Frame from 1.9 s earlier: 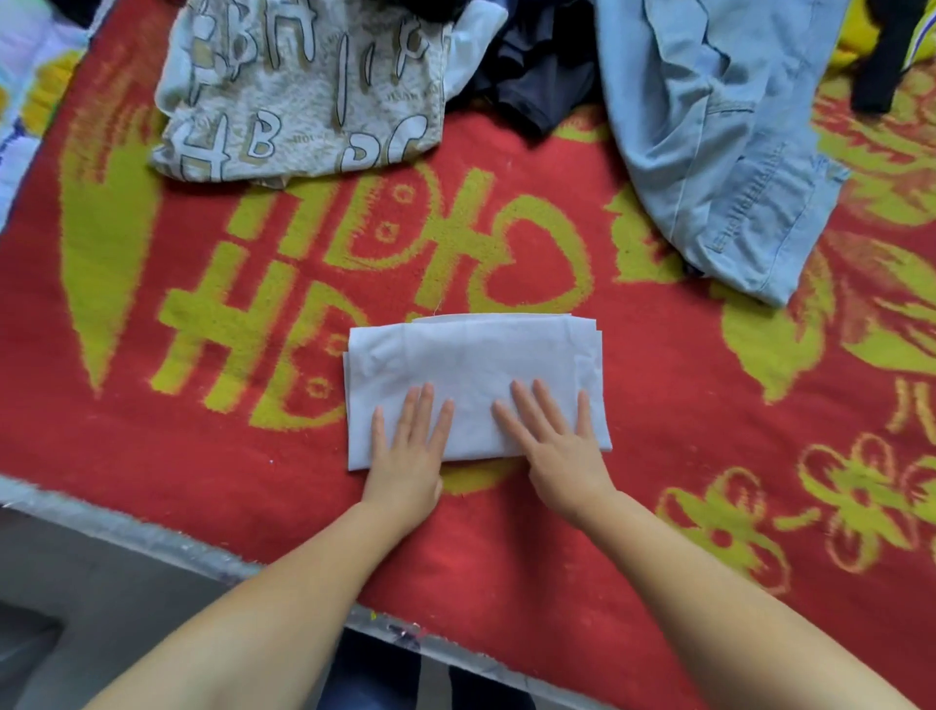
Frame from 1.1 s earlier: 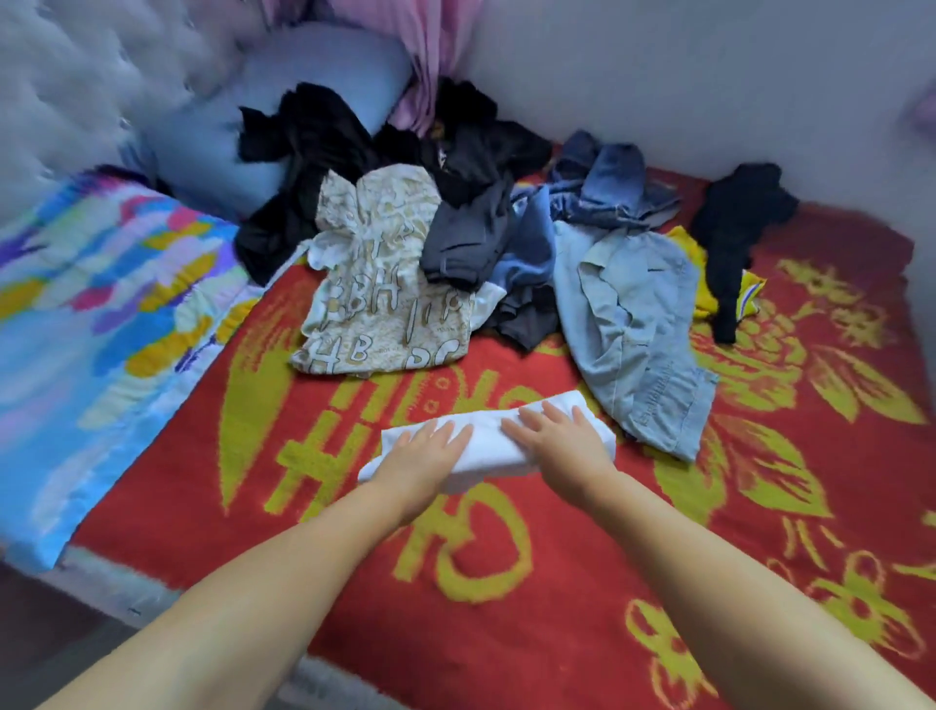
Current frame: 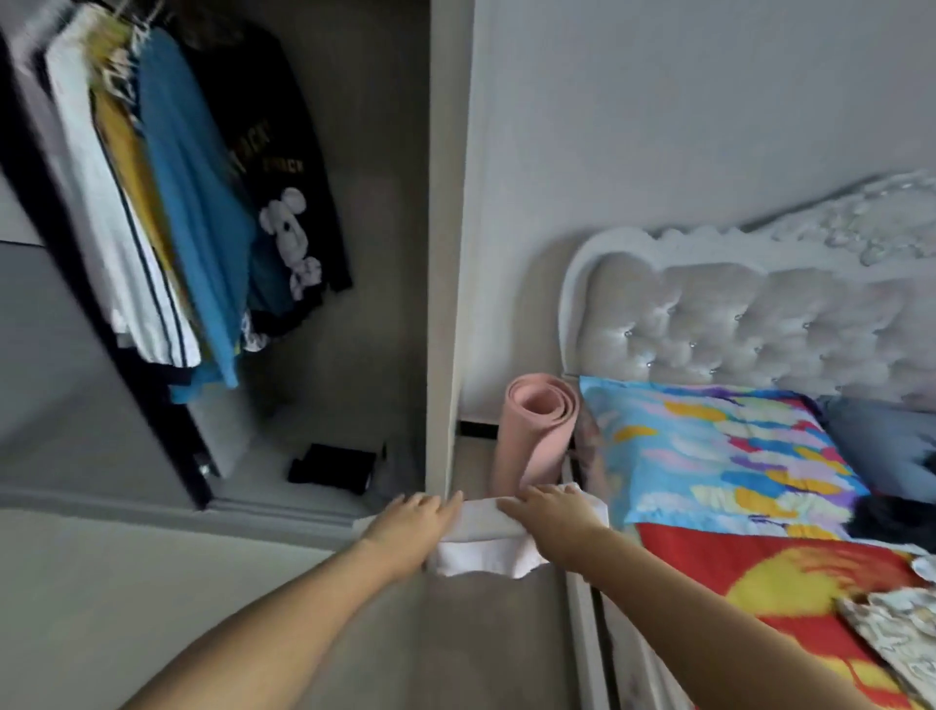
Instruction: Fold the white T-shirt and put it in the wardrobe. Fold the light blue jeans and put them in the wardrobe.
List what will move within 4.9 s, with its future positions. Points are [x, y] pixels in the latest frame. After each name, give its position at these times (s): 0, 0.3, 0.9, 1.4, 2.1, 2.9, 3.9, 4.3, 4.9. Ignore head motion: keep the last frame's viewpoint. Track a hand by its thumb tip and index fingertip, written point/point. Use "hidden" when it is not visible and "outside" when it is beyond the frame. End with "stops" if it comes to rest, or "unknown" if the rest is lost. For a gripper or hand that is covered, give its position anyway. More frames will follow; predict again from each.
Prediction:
white T-shirt: [483, 533] [306, 463] [287, 402] [287, 405] [316, 437] [320, 462] [276, 389] hidden hidden
left hand: [417, 528]/[458, 480] [242, 456]/[286, 420] [232, 395]/[253, 383] [246, 398]/[267, 395] [296, 433]/[311, 422] [292, 482]/[310, 463] [325, 368]/[336, 374] [370, 387]/[388, 393] [596, 527]/[624, 533]
right hand: [540, 526]/[500, 495] [359, 451]/[324, 433] [320, 384]/[295, 382] [318, 400]/[304, 396] [335, 442]/[330, 427] [323, 479]/[330, 466] [361, 380]/[366, 394] [419, 423]/[414, 444] outside

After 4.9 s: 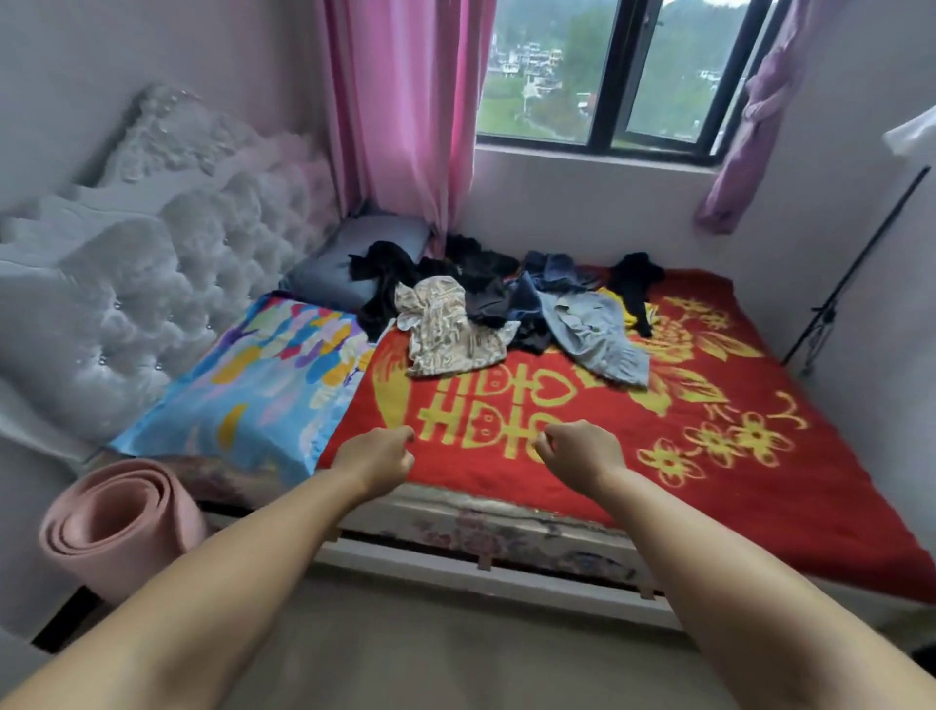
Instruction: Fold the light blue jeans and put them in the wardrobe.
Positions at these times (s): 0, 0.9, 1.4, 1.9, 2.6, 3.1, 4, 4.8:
light blue denim garment: [595, 334] [595, 334] [595, 334] [595, 334] [590, 335] [573, 349] [540, 404] [547, 356]
beige T-shirt with navy trim: hidden hidden hidden hidden [612, 382] [602, 373] [567, 423] [567, 423]
left hand: [409, 448]/[414, 433] [545, 345]/[547, 348] [602, 365]/[602, 370] [597, 380]/[606, 364] [600, 354]/[593, 357] [584, 394]/[574, 401] [555, 362]/[552, 372] [544, 265]/[542, 272]
right hand: [539, 432]/[559, 460] [633, 362]/[638, 377] [660, 386]/[665, 397] [628, 415]/[629, 406] [631, 418]/[630, 411] [630, 395]/[630, 389] [556, 362]/[559, 367] [581, 281]/[592, 284]

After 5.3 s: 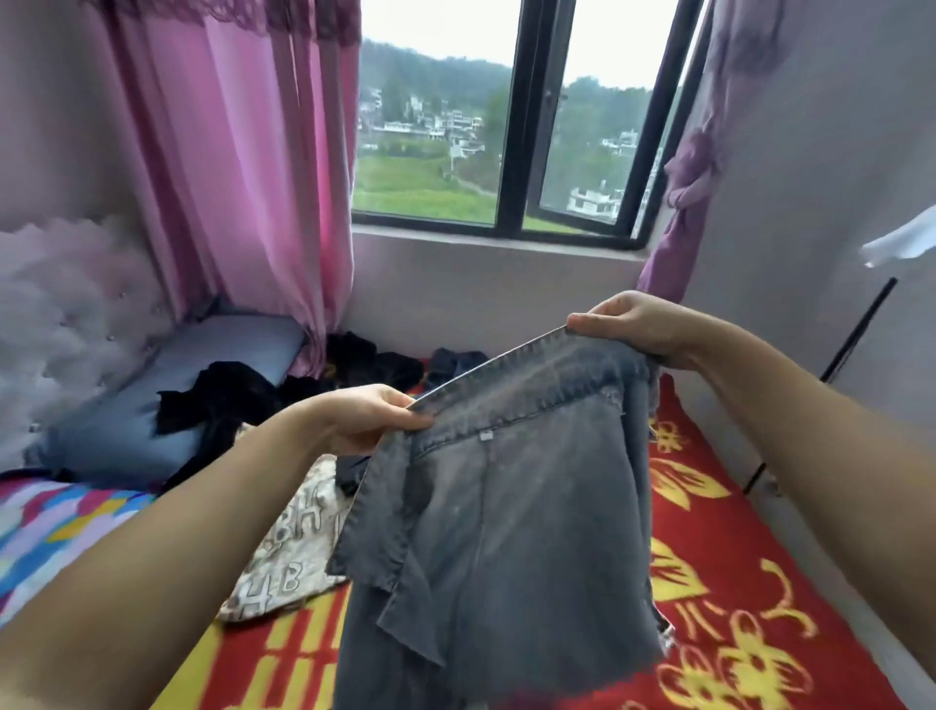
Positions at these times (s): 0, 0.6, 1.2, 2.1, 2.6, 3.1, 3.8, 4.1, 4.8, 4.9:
light blue denim garment: [505, 534] [540, 450] [508, 487] [505, 471] [499, 427] [500, 409] [498, 436] [522, 418] [516, 444] [505, 454]
left hand: [437, 430]/[438, 441] [442, 234]/[430, 275] [411, 339]/[403, 349] [371, 295]/[395, 302] [428, 248]/[412, 244] [412, 167]/[410, 161] [506, 236]/[504, 234] [523, 210]/[540, 213] [473, 272]/[491, 261] [459, 286]/[476, 274]
right hand: [564, 322]/[579, 354] [687, 133]/[699, 186] [661, 322]/[634, 330] [662, 331]/[638, 347] [646, 274]/[644, 278] [636, 196]/[631, 206] [504, 219]/[498, 260] [539, 275]/[528, 228] [597, 394]/[587, 389] [594, 395]/[600, 392]

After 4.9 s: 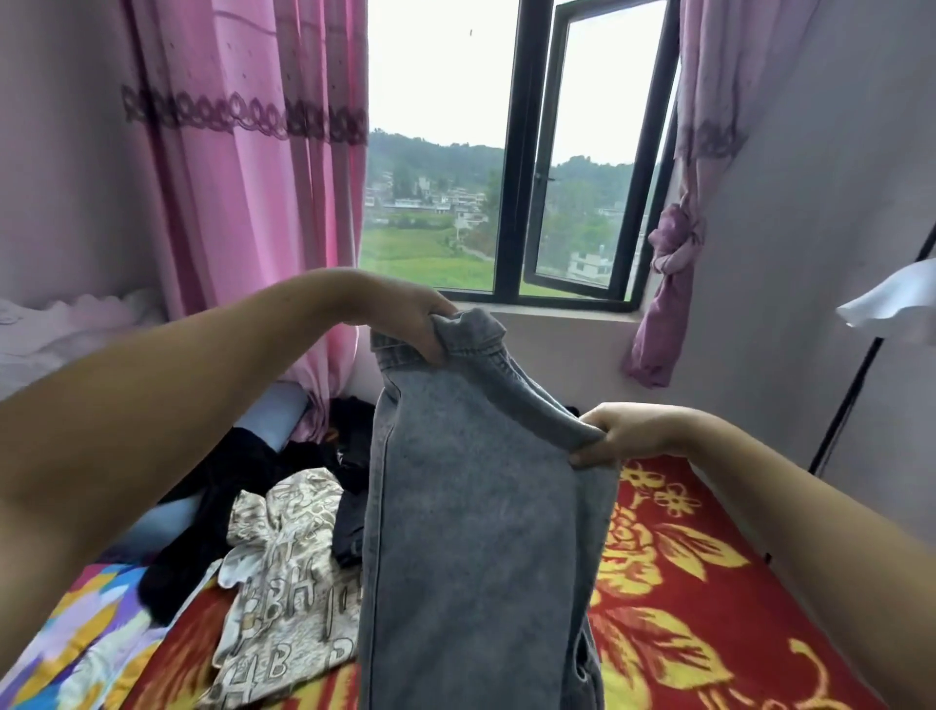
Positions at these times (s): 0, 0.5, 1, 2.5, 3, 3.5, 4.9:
light blue denim garment: [483, 527] [489, 436] [497, 683] [502, 709] outside outside outside
left hand: [437, 366]/[453, 354] [443, 333]/[450, 331] outside outside outside outside outside
right hand: [571, 465]/[575, 462] [571, 394]/[562, 398] outside outside outside outside outside

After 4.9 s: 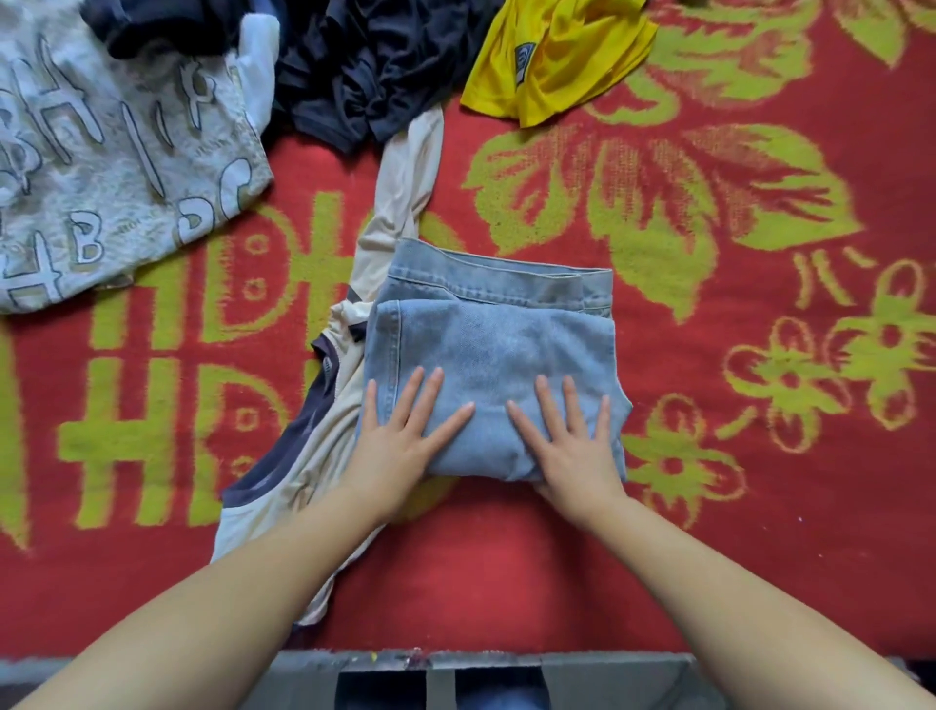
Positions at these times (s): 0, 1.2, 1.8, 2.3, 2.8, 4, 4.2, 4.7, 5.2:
light blue denim garment: [494, 366] [548, 355] [544, 356] [556, 324] [486, 118] hidden hidden hidden outside
left hand: [431, 450]/[460, 401] [545, 362]/[529, 306] [497, 432]/[527, 349] [498, 372]/[528, 299] [370, 238]/[351, 69] unknown
right hand: [535, 489]/[513, 400] [564, 358]/[576, 309] [575, 454]/[566, 376] [609, 351]/[581, 294] [582, 145]/[499, 53] unknown

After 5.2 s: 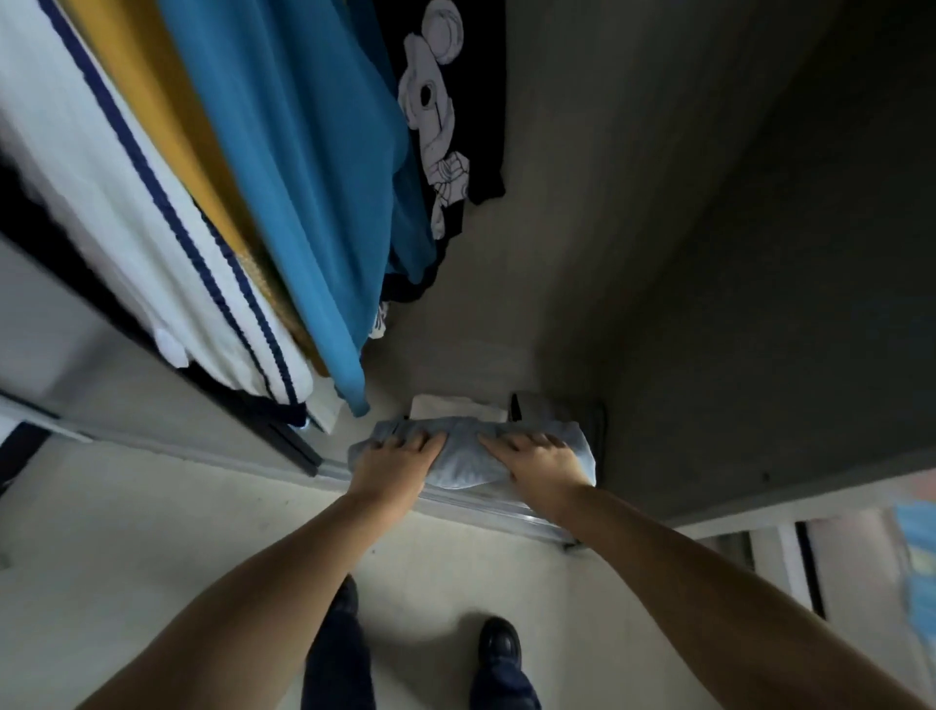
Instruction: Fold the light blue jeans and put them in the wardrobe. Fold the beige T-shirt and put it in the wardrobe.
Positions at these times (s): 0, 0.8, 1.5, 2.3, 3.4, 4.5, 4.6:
light blue denim garment: [471, 451] [462, 422] [460, 428] [459, 429] [459, 429] hidden hidden
left hand: [418, 476]/[435, 428] [415, 435]/[435, 416] [430, 448]/[445, 425] [461, 393]/[453, 398] [606, 447]/[574, 443] outside unknown
right hand: [519, 469]/[480, 424] [482, 437]/[471, 408] [472, 460]/[464, 431] [489, 412]/[498, 398] [680, 558]/[694, 576] unknown

